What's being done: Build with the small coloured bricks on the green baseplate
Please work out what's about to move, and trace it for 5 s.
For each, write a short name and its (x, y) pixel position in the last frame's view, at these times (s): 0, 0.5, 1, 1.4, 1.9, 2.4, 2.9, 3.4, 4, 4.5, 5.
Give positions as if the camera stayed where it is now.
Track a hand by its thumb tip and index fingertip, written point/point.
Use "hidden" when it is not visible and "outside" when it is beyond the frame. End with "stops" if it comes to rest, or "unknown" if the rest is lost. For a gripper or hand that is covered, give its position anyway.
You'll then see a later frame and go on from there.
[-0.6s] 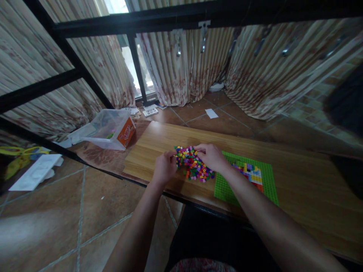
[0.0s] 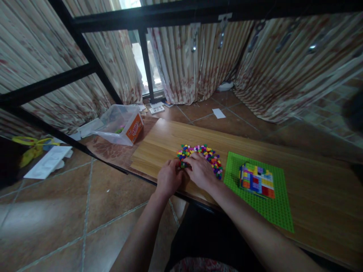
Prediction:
left hand: (181, 171)/(182, 164) (184, 166)/(184, 161) (188, 162)/(190, 158) (196, 163)/(195, 160) (201, 164)/(200, 162) (200, 164)/(201, 160) (199, 164)/(196, 163) (189, 161)/(194, 159) (186, 153)/(185, 147) (201, 183)/(189, 159) (201, 171)/(188, 151)
right hand: (187, 167)/(183, 164) (195, 160)/(191, 161) (194, 158)/(192, 158) (199, 161)/(197, 162) (200, 162)/(199, 167) (207, 161)/(204, 164) (204, 161)/(202, 164) (203, 156)/(197, 154) (220, 164)/(210, 157) (222, 179)/(221, 176) (220, 175)/(216, 175)

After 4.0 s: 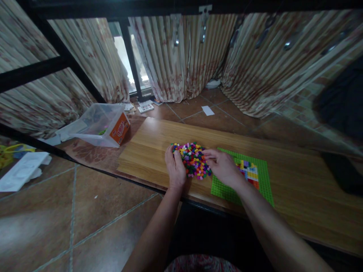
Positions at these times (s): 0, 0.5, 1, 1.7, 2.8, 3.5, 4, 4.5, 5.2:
small pale brick: hidden hidden hidden (262, 166) (250, 160) (247, 162) (245, 162) (245, 162) hidden
left hand: (175, 152)/(174, 146) (192, 181)/(179, 158) (191, 169)/(178, 150) (185, 162)/(177, 153) stops
right hand: (209, 161)/(199, 155) (212, 176)/(211, 172) (209, 172)/(206, 173) (267, 168)/(260, 170) (253, 160)/(247, 163) (249, 163)/(244, 162) (247, 164)/(243, 163) (248, 162)/(242, 161) (255, 189)/(266, 158)

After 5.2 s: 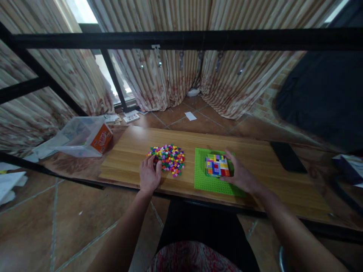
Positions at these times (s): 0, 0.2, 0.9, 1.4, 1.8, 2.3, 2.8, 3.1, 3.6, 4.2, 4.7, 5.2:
small pink brick: hidden hidden (176, 175) (217, 166) (230, 156) (228, 156) (225, 156) (225, 156) hidden hidden hidden hidden
small yellow brick: hidden hidden hidden hidden hidden hidden hidden hidden hidden hidden (183, 167) (227, 165)
right hand: (220, 178)/(226, 151) (216, 174)/(218, 158) (179, 175)/(179, 175) (219, 168)/(217, 167) (231, 158)/(230, 157) (228, 158)/(227, 157) (227, 158)/(225, 159) (227, 158)/(224, 159) (233, 158)/(231, 157) (186, 169)/(184, 170) (184, 168)/(183, 171) (228, 165)/(226, 167)

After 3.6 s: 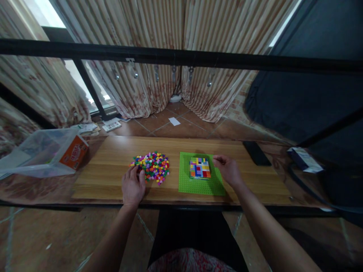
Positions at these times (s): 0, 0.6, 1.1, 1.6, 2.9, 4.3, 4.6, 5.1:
small yellow brick: hidden hidden (169, 174) (209, 167) (205, 160) hidden hidden hidden
right hand: (213, 160)/(212, 159) (171, 176)/(170, 177) (170, 175)/(169, 178) (209, 168)/(208, 169) (205, 162)/(204, 160) (190, 173)/(187, 173) (172, 174)/(167, 173) (170, 175)/(167, 175)

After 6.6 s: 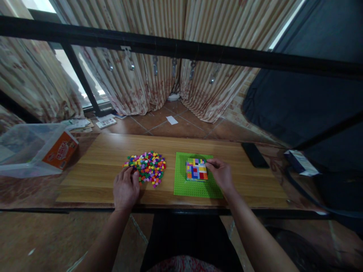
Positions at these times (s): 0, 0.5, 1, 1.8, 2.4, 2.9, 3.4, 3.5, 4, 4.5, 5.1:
small coloured brick: hidden hidden hidden hidden hidden hidden hidden (161, 177) (172, 178) (197, 163) (196, 162)

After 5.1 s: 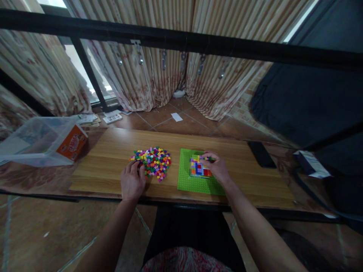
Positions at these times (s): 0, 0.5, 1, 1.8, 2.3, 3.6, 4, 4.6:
small pink brick: hidden hidden hidden hidden (165, 177) (206, 162) (202, 160) (203, 161)
right hand: (200, 160)/(201, 158) (202, 159)/(203, 156) (200, 159)/(201, 157) (204, 160)/(201, 158) (168, 179)/(163, 179) (207, 164)/(204, 163) (203, 161)/(202, 160) (203, 161)/(204, 156)

